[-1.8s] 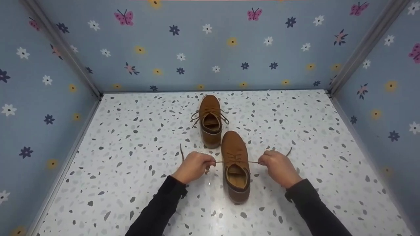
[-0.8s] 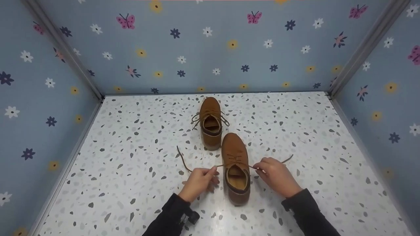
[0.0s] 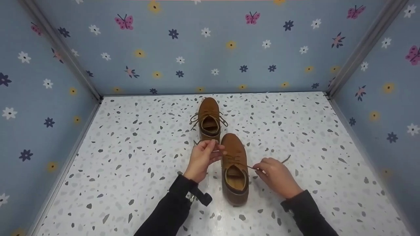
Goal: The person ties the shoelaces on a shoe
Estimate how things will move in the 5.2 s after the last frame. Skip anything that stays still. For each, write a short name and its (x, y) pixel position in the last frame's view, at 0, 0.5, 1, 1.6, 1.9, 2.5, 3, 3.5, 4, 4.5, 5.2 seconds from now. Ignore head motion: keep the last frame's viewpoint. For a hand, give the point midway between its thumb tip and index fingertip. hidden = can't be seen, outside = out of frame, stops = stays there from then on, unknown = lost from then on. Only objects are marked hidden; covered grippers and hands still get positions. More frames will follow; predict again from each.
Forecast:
brown shoelace: (235, 163) (235, 163) (236, 163) (235, 163) (235, 162) (234, 162) (231, 159) (231, 157) (225, 157) stops
left hand: (212, 140) (220, 142) (234, 137) (222, 147) (219, 150) (218, 152) (219, 154) (220, 153) (220, 152) (219, 150) (214, 144)
right hand: (250, 168) (252, 164) (254, 165) (257, 163) (263, 158) (259, 138) (221, 127) (225, 135) (221, 159) stops

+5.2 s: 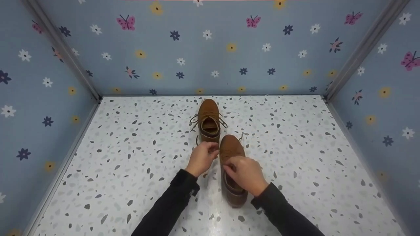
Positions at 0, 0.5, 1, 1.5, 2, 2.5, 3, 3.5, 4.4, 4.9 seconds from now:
left hand: (214, 145) (218, 148) (214, 151) (215, 170) (219, 163) (218, 161) (220, 167) (229, 171) (224, 155) (222, 155)
right hand: (220, 162) (221, 164) (224, 156) (227, 154) (228, 153) (228, 153) (228, 153) (229, 152) (227, 157) (230, 162)

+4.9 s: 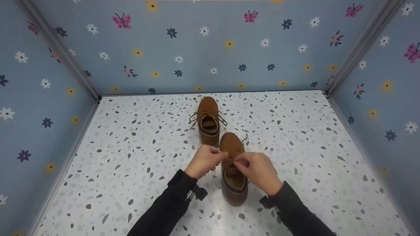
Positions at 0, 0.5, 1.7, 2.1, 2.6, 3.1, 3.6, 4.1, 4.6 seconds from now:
left hand: (222, 153) (221, 155) (222, 158) (222, 157) (221, 154) (221, 153) (219, 155) (221, 156) (226, 165)
right hand: (230, 160) (221, 166) (237, 159) (233, 157) (225, 155) (224, 156) (229, 157) (234, 156) (232, 153)

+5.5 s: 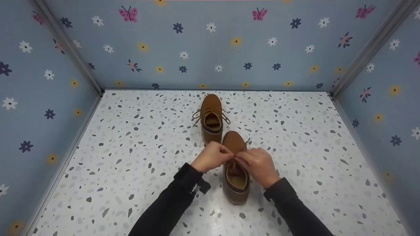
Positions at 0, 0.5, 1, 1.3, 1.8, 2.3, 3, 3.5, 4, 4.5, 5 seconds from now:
left hand: (227, 153) (223, 152) (221, 154) (225, 156) (219, 153) (219, 153) (217, 153) (216, 155) (215, 159) (217, 157) (207, 159)
right hand: (232, 154) (227, 164) (236, 159) (236, 161) (241, 157) (239, 163) (243, 165) (247, 160) (253, 156) (248, 165) (253, 161)

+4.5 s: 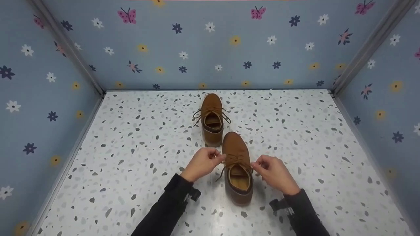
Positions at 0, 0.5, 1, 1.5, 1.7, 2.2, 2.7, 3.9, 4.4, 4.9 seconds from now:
left hand: (218, 156) (208, 159) (209, 160) (205, 159) (204, 158) (204, 158) (206, 157) (208, 166) stops
right hand: (248, 164) (254, 160) (251, 167) (256, 166) (257, 164) (257, 164) (259, 159) (256, 166) stops

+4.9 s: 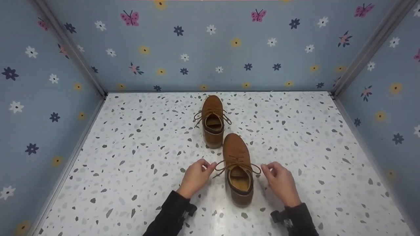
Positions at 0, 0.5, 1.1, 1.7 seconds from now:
brown suede shoe: (238, 170) (238, 170) (243, 161) (249, 132)
brown shoelace: (238, 164) (238, 163) (243, 154) (249, 125)
left hand: (209, 164) (225, 173) (233, 162) (242, 133)
right hand: (258, 166) (246, 180) (249, 170) (255, 137)

